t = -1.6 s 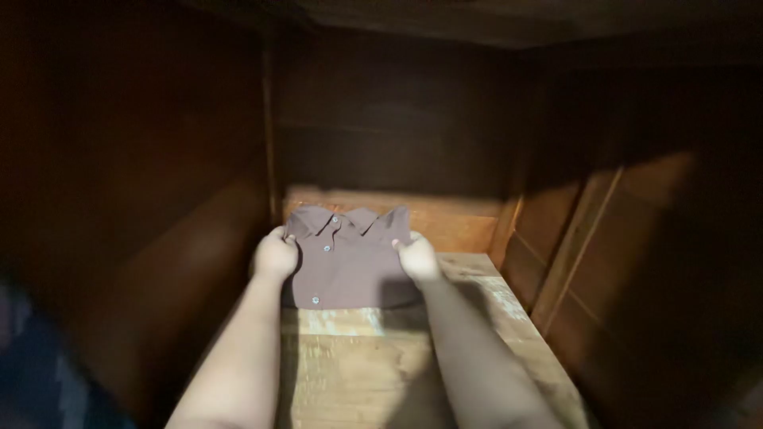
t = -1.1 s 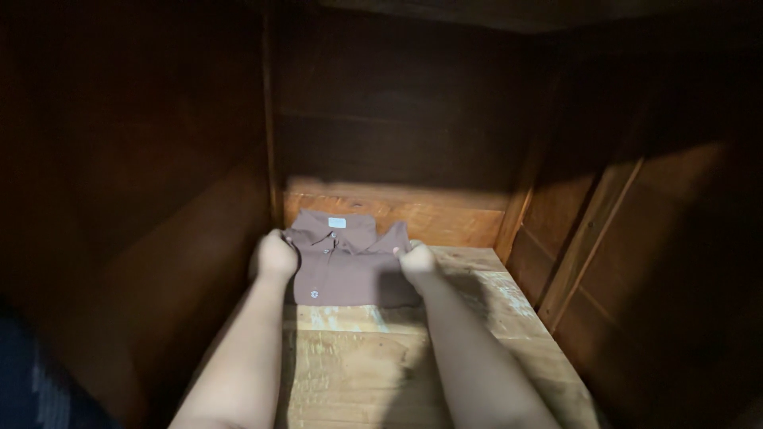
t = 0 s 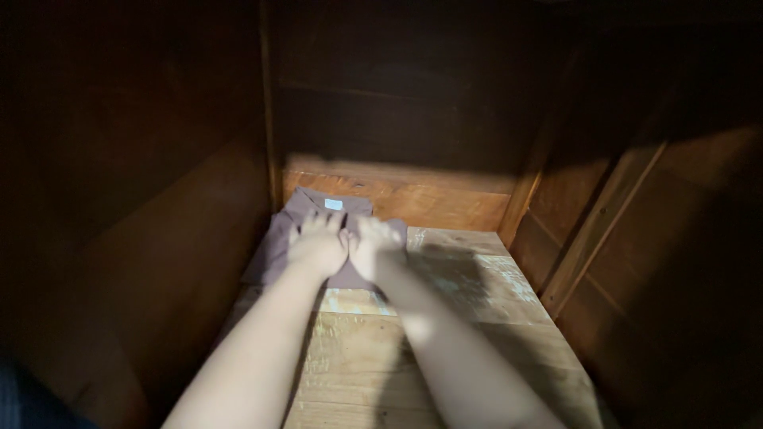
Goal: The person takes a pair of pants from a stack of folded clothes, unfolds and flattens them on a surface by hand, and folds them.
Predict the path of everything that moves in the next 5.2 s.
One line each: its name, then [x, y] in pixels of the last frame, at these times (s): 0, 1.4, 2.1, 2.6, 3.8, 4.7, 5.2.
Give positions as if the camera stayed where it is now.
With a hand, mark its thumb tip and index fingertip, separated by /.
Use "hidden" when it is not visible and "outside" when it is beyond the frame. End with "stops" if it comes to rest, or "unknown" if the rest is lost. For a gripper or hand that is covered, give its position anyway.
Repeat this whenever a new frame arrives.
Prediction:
left hand: [345, 231]/[340, 209] [344, 308]/[342, 303] outside unknown
right hand: [350, 233]/[358, 217] [350, 287]/[364, 284] outside unknown

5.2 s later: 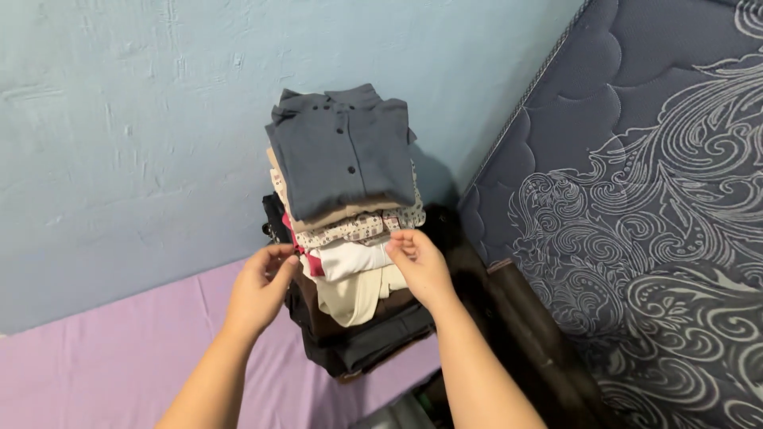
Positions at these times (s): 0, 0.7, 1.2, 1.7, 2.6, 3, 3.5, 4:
dark gray button-up shirt: [342, 151] [342, 151] [340, 165] [338, 169] [297, 118] [115, 124] [147, 350] [169, 372]
left hand: [295, 259]/[292, 250] [337, 182]/[321, 166] [316, 140]/[284, 120] [307, 134]/[289, 138] [262, 120]/[289, 137] [34, 132]/[62, 114] [78, 312]/[77, 305] [110, 386]/[113, 371]
right hand: [388, 248]/[392, 238] [363, 149]/[376, 128] [361, 140]/[385, 104] [372, 118]/[386, 106] [328, 47]/[304, 31] [159, 35]/[111, 1] [164, 246]/[162, 241] [201, 292]/[198, 289]

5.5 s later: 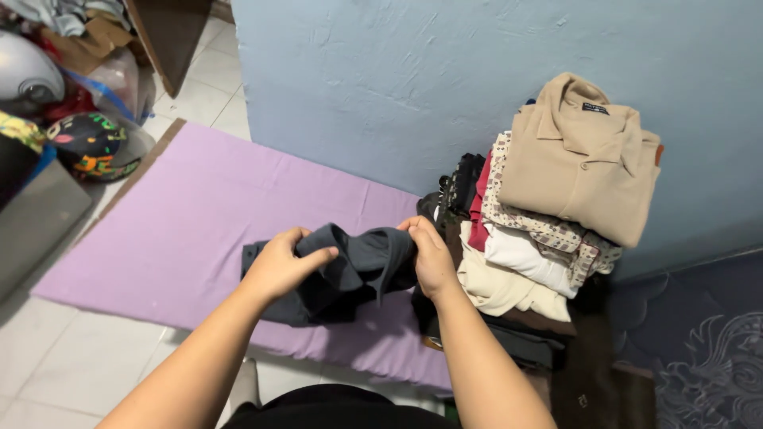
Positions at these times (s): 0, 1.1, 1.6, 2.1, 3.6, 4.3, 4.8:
dark gray button-up shirt: [337, 276] [311, 247] [322, 262] [323, 263] [321, 258] [327, 249] [318, 275]
left hand: [329, 254]/[313, 256] [286, 199]/[289, 200] [328, 231]/[305, 217] [300, 221]/[298, 221] [299, 226]/[300, 217] [299, 205]/[298, 214] [270, 256]/[271, 264]
right hand: [413, 230]/[401, 231] [379, 219]/[388, 219] [368, 241]/[391, 230] [401, 225]/[403, 221] [388, 237]/[385, 237] [409, 208]/[408, 212] [380, 252]/[382, 251]

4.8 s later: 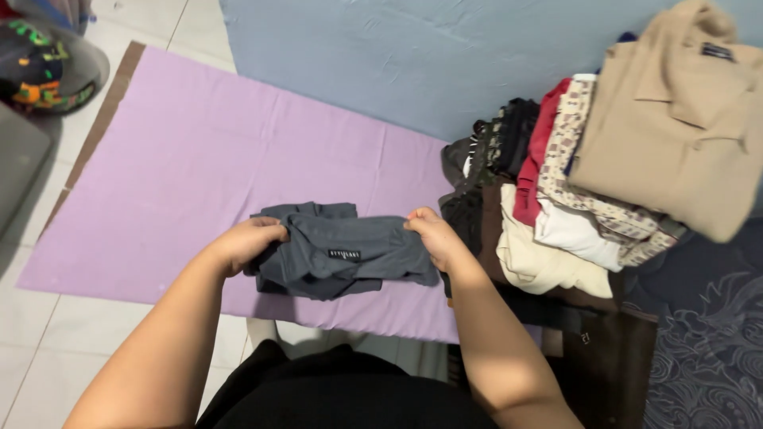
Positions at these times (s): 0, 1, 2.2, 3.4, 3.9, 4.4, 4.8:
left hand: [283, 236]/[284, 241] [308, 237]/[302, 238] [318, 229]/[311, 233] [293, 235]/[271, 244] [301, 223]/[296, 232] [283, 230]/[290, 217] [291, 210]/[307, 213]
right hand: [406, 223]/[407, 220] [373, 236]/[376, 232] [374, 236]/[371, 230] [380, 247]/[380, 249] [377, 216]/[372, 219] [397, 224]/[379, 214] [414, 209]/[389, 216]

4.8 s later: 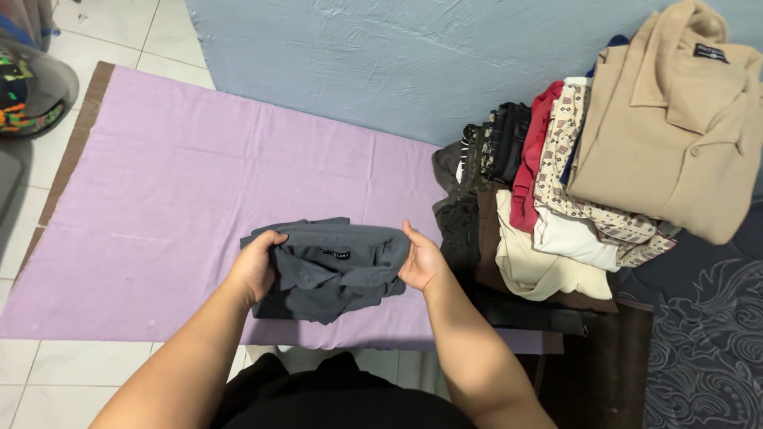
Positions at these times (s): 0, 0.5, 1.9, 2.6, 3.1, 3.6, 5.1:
dark gray button-up shirt: [330, 271] [324, 269] [331, 272] [355, 300] [353, 301] [352, 306] [356, 322]
left hand: [283, 234]/[299, 234] [277, 226]/[291, 232] [341, 237]/[341, 237] [386, 232]/[396, 235] [389, 238]/[392, 246] [393, 250]/[394, 255] [395, 265]/[389, 251]
right hand: [408, 222]/[384, 231] [378, 257]/[372, 257] [410, 238]/[405, 227] [412, 259]/[411, 244] [415, 261]/[414, 244] [415, 271]/[408, 250] [408, 282]/[407, 260]

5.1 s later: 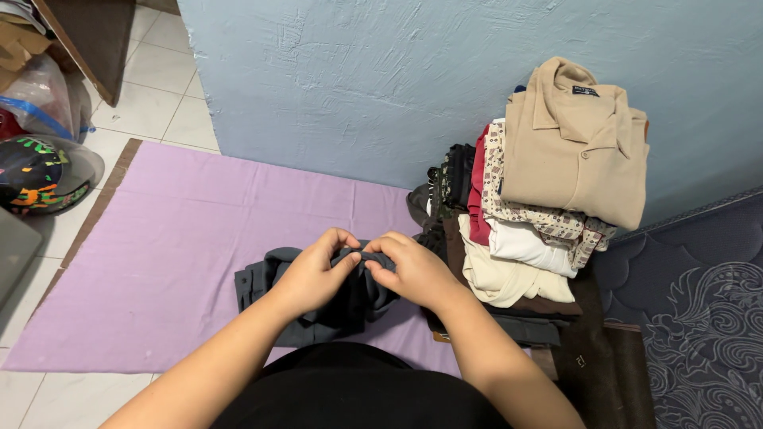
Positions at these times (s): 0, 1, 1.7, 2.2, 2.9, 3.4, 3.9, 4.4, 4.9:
left hand: [358, 256]/[355, 247] [365, 272]/[361, 264] [364, 275]/[359, 267] [360, 282]/[362, 270] [355, 268]/[351, 262] [360, 268]/[357, 265] [358, 282]/[344, 266] [350, 281]/[336, 264] [315, 319]/[313, 298]
right hand: [371, 270]/[369, 252] [368, 282]/[373, 267] [370, 281]/[371, 267] [370, 282]/[372, 270] [369, 277]/[365, 262] [368, 280]/[368, 266] [365, 270]/[364, 266] [377, 298]/[367, 277] [379, 304]/[377, 286]

